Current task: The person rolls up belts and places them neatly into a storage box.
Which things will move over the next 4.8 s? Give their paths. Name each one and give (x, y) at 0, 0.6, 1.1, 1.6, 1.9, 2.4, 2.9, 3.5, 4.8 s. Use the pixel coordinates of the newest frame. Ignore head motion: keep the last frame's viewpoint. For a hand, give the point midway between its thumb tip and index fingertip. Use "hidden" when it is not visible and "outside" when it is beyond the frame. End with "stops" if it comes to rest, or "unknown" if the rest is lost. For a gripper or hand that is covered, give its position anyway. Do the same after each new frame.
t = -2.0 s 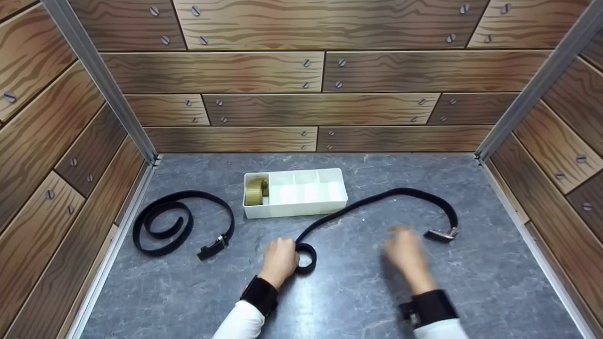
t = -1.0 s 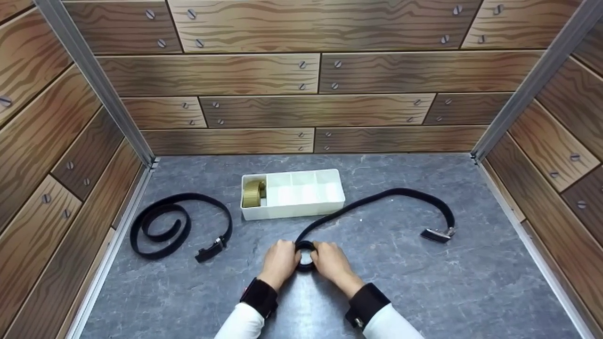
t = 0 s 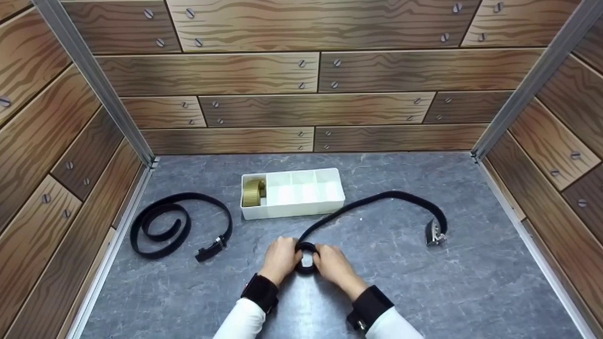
black belt with silver buckle: (339, 212) (338, 214) (338, 213) (337, 214) (336, 214) (332, 216) (331, 216) (330, 218) (325, 217)

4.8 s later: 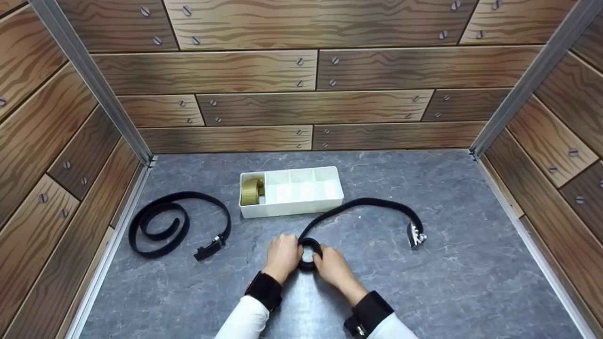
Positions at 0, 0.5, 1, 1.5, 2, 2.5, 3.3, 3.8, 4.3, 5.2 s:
black belt with silver buckle: (324, 216) (322, 217) (321, 218) (319, 219) (318, 220) (315, 223) (313, 229) (312, 233) (310, 239) (311, 244)
right hand: (323, 256) (322, 253) (322, 254) (323, 248) (324, 254) (322, 251) (325, 251) (326, 254) (325, 249) (335, 243)

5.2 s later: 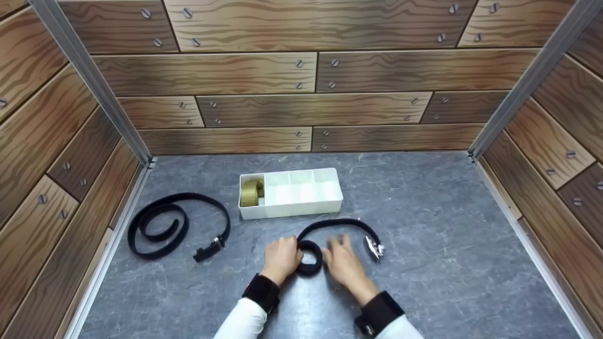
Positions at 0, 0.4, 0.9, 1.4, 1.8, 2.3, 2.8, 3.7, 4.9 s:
right hand: (334, 245) (358, 245) (379, 244) (366, 248) (320, 254) (320, 251) (322, 254) (321, 252) (328, 259)

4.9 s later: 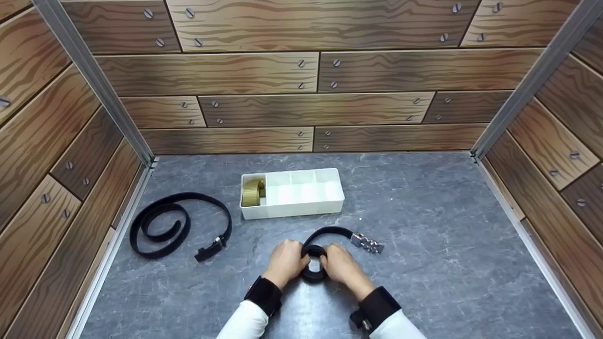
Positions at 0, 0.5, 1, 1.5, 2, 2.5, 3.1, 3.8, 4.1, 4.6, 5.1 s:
black belt with silver buckle: (314, 249) (316, 248) (314, 248) (315, 247) (314, 248) (315, 249) (317, 250) (316, 250) (314, 241) (309, 236) (305, 241)
left hand: (312, 258) (312, 257) (313, 255) (312, 255) (313, 256) (313, 257) (315, 257) (313, 242) (311, 230) stops
right hand: (330, 259) (330, 258) (328, 254) (330, 257) (327, 252) (332, 257) (332, 251) (331, 238) (331, 234) (323, 235) (319, 240)

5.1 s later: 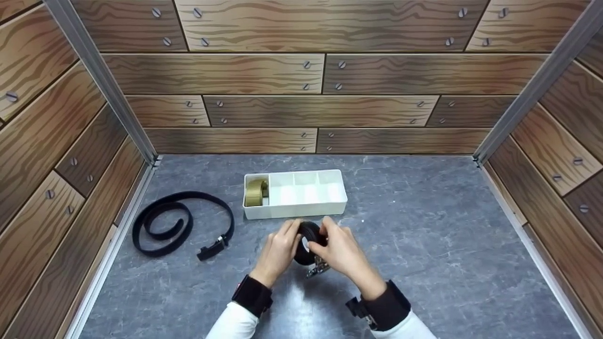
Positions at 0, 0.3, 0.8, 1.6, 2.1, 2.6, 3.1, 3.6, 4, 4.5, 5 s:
black belt with silver buckle: (308, 242) (306, 245) (306, 253) (306, 236) (299, 191) (296, 175) (298, 181) (301, 184) stops
white divided storage box: (295, 194) (295, 194) (295, 194) (295, 194) (297, 194) (307, 194) (317, 197) (319, 196) stops
left hand: (311, 229) (309, 231) (311, 240) (259, 211) (263, 216) (274, 221) (283, 225) (286, 227) (285, 226) (285, 223) (267, 220)
right hand: (322, 241) (316, 236) (315, 245) (321, 228) (312, 189) (308, 175) (308, 184) (310, 187) (308, 188) (310, 187) (317, 195)

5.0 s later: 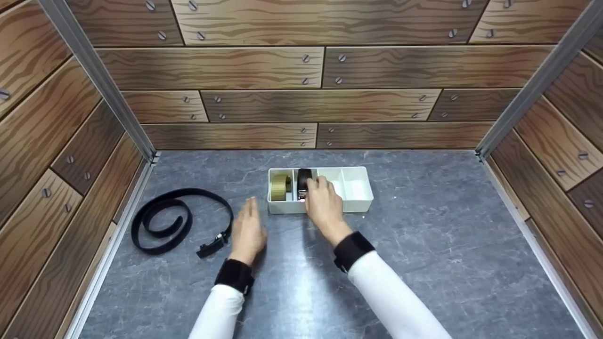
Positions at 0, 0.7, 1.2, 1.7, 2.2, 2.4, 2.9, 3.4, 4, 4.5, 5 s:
black belt with dark buckle: (175, 219) (179, 218) (214, 213) (240, 206) (266, 211) (281, 213) (301, 213) (300, 209) (303, 205) (307, 204) (308, 204)
left hand: (267, 217) (251, 231) (292, 256) (274, 238) (254, 247) (257, 257) (269, 268) (272, 261) (297, 269) (302, 250) (282, 238)
right hand: (317, 192) (306, 229) (303, 239) (315, 258) (354, 261) (377, 257) (405, 247) (399, 229) (397, 226) (349, 233) (316, 249)

